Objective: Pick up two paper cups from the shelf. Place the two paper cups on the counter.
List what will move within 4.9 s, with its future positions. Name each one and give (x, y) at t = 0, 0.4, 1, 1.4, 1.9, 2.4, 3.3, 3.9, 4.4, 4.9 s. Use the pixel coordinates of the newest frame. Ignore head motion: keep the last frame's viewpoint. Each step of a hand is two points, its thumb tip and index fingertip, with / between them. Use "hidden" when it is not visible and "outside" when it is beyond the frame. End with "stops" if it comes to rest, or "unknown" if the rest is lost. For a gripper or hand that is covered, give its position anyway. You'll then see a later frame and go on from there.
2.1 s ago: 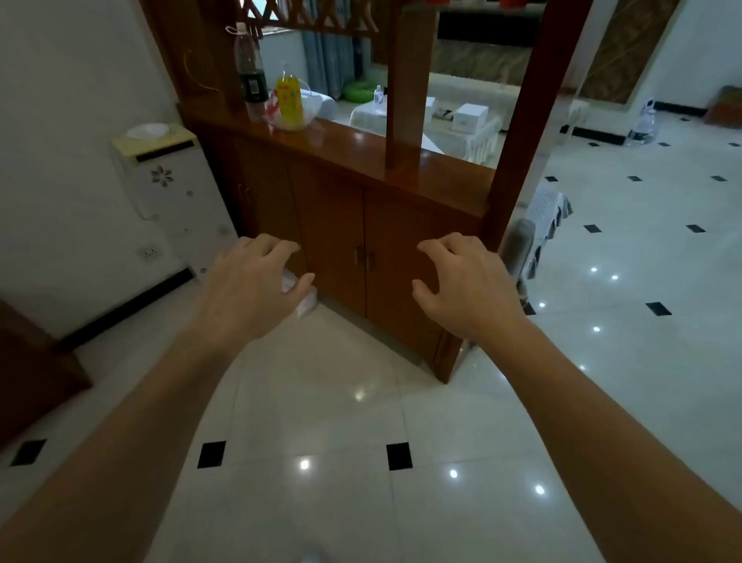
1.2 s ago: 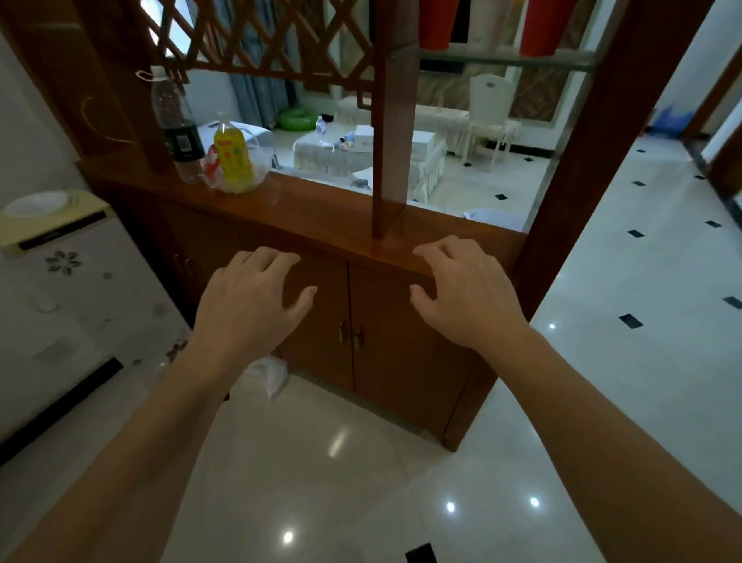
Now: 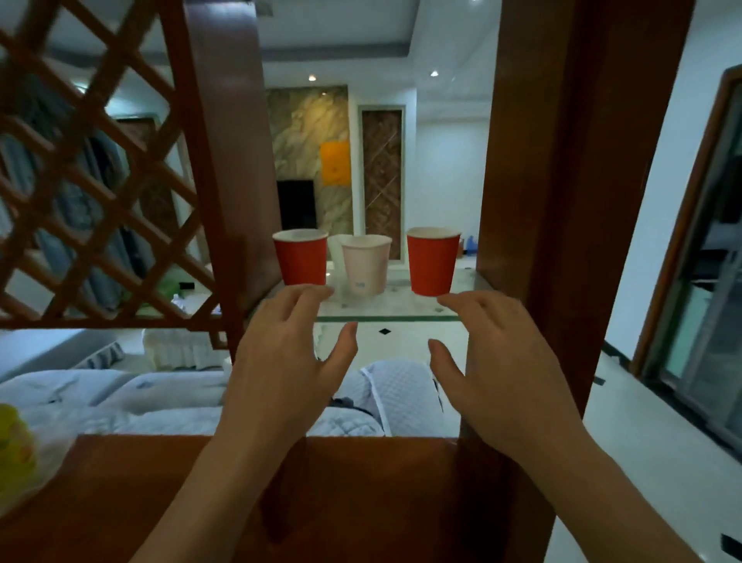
white paper cup: (366, 265) (366, 265) (370, 259) (374, 257) (331, 283) (159, 427) hidden hidden hidden hidden
red paper cup: (432, 261) (432, 261) (432, 260) (441, 259) (433, 278) (318, 389) hidden hidden hidden hidden
left hand: (351, 324)/(331, 292) (377, 271)/(330, 235) (394, 251)/(352, 238) (397, 257)/(360, 242) (354, 286)/(327, 252) (185, 446)/(148, 394) unknown
right hand: (430, 343)/(443, 302) (419, 273)/(469, 238) (401, 257)/(443, 235) (412, 255)/(452, 231) (399, 283)/(444, 239) (287, 426)/(327, 352) unknown

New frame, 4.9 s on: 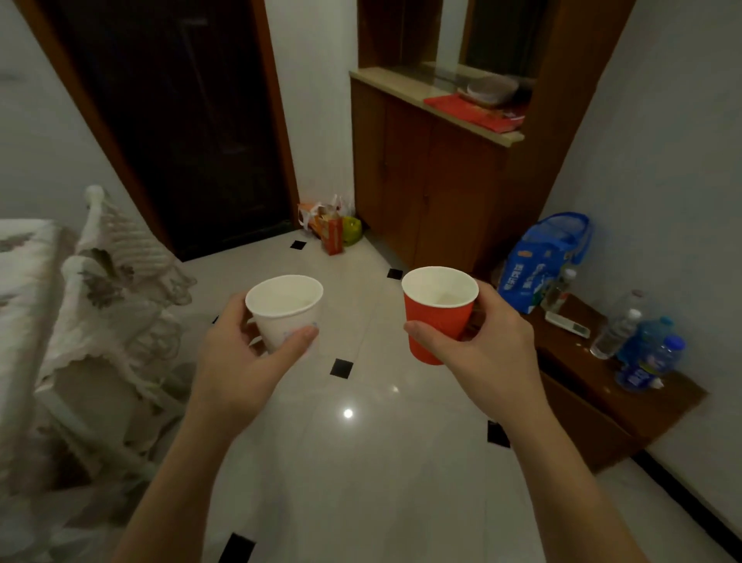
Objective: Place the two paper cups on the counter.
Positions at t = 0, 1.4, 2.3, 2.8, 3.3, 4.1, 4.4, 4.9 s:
white paper cup: (286, 312) (256, 117) (292, 78) (324, 64) (381, 62) (433, 71) (435, 77) (436, 77)
red paper cup: (438, 312) (310, 115) (326, 78) (351, 68) (404, 70) (448, 76) stops
left hand: (313, 337)/(281, 291) (265, 122)/(253, 112) (298, 82)/(292, 73) (326, 65)/(327, 60) (382, 63)/(385, 59) (430, 75)/(435, 69) (432, 81)/(437, 75) (424, 80)/(428, 78)
right hand: (414, 332)/(451, 270) (297, 112)/(319, 106) (318, 77)/(333, 73) (342, 66)/(359, 63) (395, 67)/(412, 65) (437, 76)/(454, 76) (437, 82)/(454, 79) (440, 87)/(455, 81)

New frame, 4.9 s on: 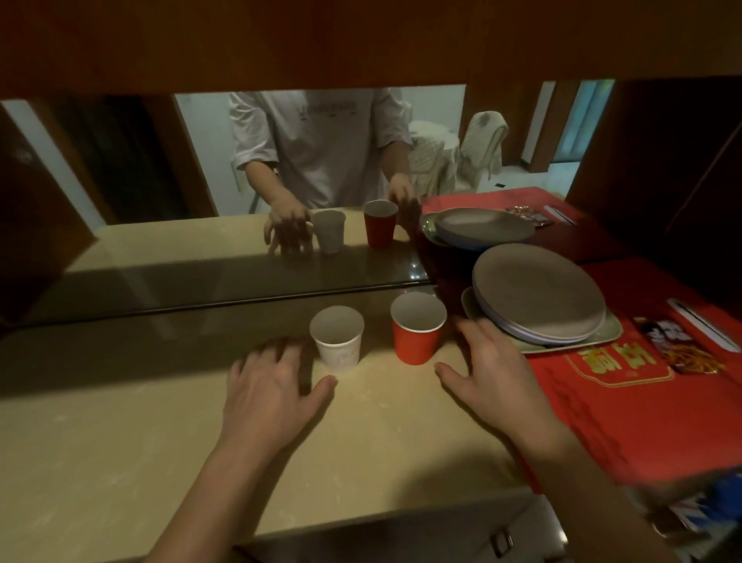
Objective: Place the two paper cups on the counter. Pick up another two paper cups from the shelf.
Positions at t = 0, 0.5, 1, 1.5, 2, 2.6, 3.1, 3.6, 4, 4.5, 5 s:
left hand: (332, 377)/(303, 350) (363, 435)/(338, 392) outside/(489, 545) outside unknown
right hand: (437, 369)/(453, 325) (482, 428)/(497, 384) outside unknown

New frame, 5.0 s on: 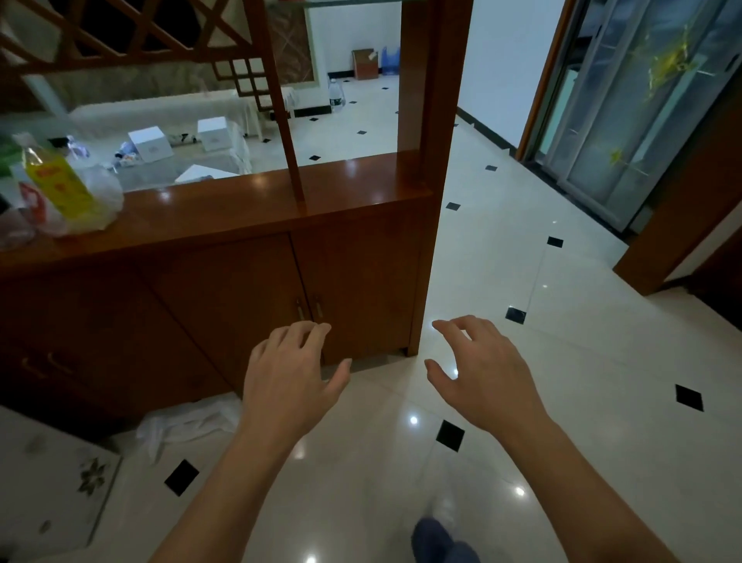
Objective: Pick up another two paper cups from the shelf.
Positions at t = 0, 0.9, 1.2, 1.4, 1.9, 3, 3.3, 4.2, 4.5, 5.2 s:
left hand: (348, 359)/(326, 325) (351, 149)/(330, 139) (321, 50)/(299, 36) outside outside outside outside outside outside outside
right hand: (428, 366)/(439, 331) (399, 145)/(401, 131) (382, 58)/(382, 33) (371, 1)/outside outside outside outside outside outside outside

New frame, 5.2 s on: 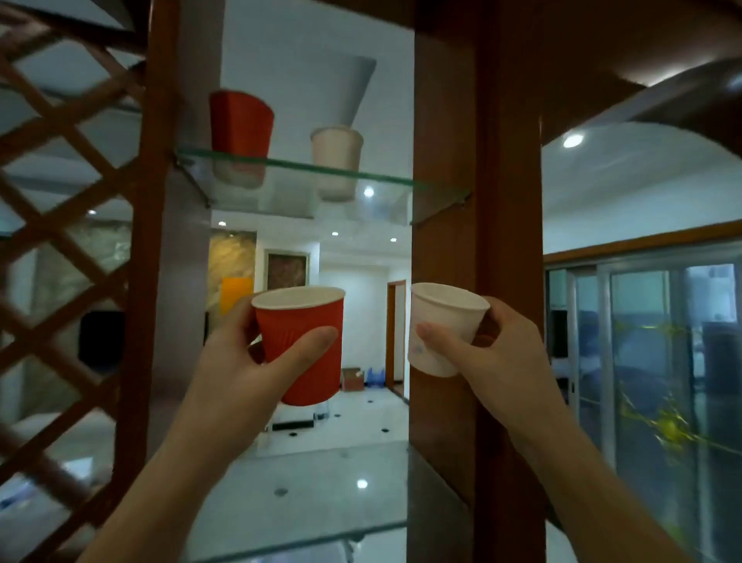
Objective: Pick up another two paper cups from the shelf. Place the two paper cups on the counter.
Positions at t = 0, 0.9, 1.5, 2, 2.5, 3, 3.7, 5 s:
white paper cup: (445, 329) outside hidden hidden hidden hidden hidden hidden
left hand: (322, 349)/(298, 296) outside unknown
right hand: (432, 335)/(451, 288) outside unknown

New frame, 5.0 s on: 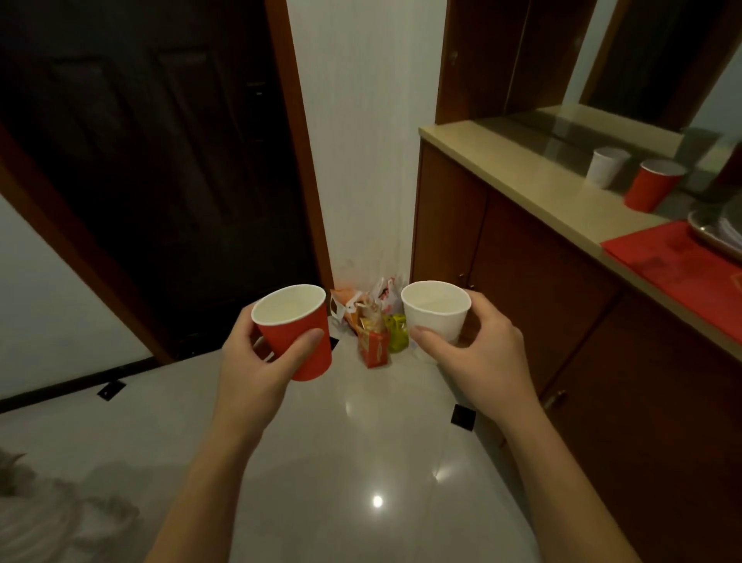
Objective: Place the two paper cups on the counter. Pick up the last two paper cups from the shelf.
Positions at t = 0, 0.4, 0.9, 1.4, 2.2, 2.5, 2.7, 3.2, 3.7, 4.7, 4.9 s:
red paper cup: (294, 331) (312, 240) (323, 157) (404, 125) (520, 119) (534, 124) (537, 125) (535, 127) (535, 127) hidden hidden
white paper cup: (435, 318) (409, 235) (386, 151) (457, 131) (554, 130) (568, 136) (566, 141) (563, 144) (563, 144) hidden hidden
left hand: (315, 341)/(279, 297) (328, 244)/(306, 218) (332, 158)/(323, 144) (411, 127)/(405, 112) (522, 125)/(526, 113) (532, 131)/(539, 120) (534, 134)/(542, 119) (523, 137)/(518, 140) (498, 147)/(507, 140) (436, 241)/(471, 247) (412, 294)/(452, 309)
right hand: (411, 333)/(439, 289) (394, 245)/(415, 222) (376, 158)/(395, 143) (446, 136)/(468, 125) (538, 135)/(560, 133) (550, 138)/(573, 139) (549, 146)/(562, 148) (542, 150)/(563, 154) (523, 162)/(547, 162) (393, 279)/(402, 300) (355, 336)/(355, 367)

